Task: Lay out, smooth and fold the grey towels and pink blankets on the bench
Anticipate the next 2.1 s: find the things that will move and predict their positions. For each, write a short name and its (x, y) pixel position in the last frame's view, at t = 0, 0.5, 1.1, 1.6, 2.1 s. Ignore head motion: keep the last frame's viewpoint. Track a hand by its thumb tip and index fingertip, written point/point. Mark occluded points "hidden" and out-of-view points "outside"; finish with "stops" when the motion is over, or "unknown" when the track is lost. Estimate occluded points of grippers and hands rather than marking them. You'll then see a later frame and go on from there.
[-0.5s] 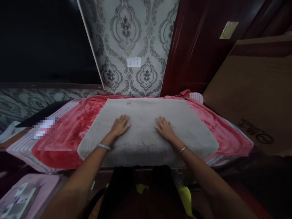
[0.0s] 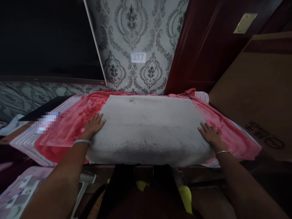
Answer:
grey towel: (150, 128) (150, 128) (150, 128) (155, 131) (156, 131)
left hand: (106, 120)/(104, 115) (119, 125)/(117, 118) (99, 131)/(96, 125) (101, 129)/(100, 122) (97, 124)/(97, 119)
right hand: (198, 128)/(199, 124) (188, 131)/(189, 127) (211, 141)/(210, 135) (205, 132)/(206, 130) (204, 128)/(211, 123)

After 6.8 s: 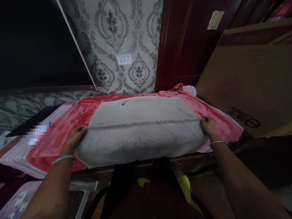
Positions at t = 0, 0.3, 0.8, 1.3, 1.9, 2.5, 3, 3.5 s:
grey towel: (144, 129) (143, 128) (143, 127) (140, 128) (144, 129) (142, 138) (142, 126) (139, 86)
left hand: (88, 129)/(87, 129) (125, 125)/(124, 121) (132, 125)/(133, 125) (94, 130)/(94, 130) (84, 129)/(85, 129) (48, 134)/(50, 135) (16, 101)/(16, 98) (40, 68)/(36, 69)
right hand: (202, 120)/(201, 117) (158, 120)/(156, 114) (148, 123)/(147, 123) (188, 121)/(186, 120) (199, 120)/(196, 118) (226, 121)/(224, 119) (239, 89)/(237, 85) (215, 59)/(216, 60)

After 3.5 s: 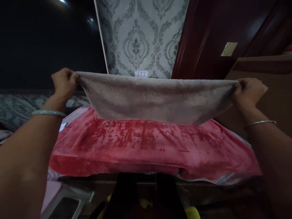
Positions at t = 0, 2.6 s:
grey towel: (155, 100) (153, 139)
left hand: (78, 77)/(74, 78) (106, 115)/(105, 116)
right hand: (232, 83)/(234, 84) (194, 122)/(197, 125)

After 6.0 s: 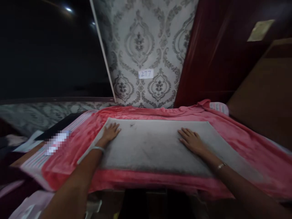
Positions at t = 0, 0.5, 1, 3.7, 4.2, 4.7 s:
left hand: (119, 130)/(118, 125) (114, 124)/(114, 120) (143, 126)/(144, 120) (119, 122)/(120, 121) (119, 126)/(115, 122) (110, 144)/(109, 136)
right hand: (181, 138)/(178, 132) (203, 129)/(202, 125) (176, 131)/(174, 124) unknown

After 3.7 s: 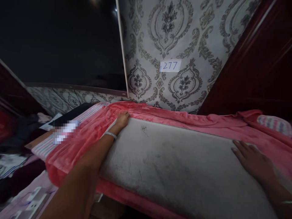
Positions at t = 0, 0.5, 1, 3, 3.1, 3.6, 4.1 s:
grey towel: (176, 164) (176, 164) (176, 164) (219, 188) (221, 187) (222, 179) (220, 179)
left hand: (129, 118)/(130, 117) (128, 123)/(125, 118) (115, 144)/(116, 134) (179, 201)/(196, 189) (175, 200)/(190, 185) (194, 196)/(203, 186) (196, 197)/(205, 186)

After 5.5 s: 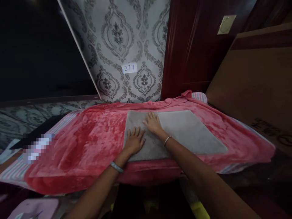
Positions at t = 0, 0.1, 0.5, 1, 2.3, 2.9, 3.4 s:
left hand: (145, 139)/(145, 131) (145, 140)/(145, 131) (146, 140)/(145, 131) (151, 130)/(155, 126) (157, 130)/(158, 120) (161, 177)/(171, 165) (147, 162)/(149, 145)
right hand: (145, 122)/(146, 115) (144, 125)/(144, 118) (145, 125)/(145, 118) (140, 152)/(135, 141) (153, 112)/(149, 109) (150, 121)/(149, 116) (127, 125)/(126, 120)

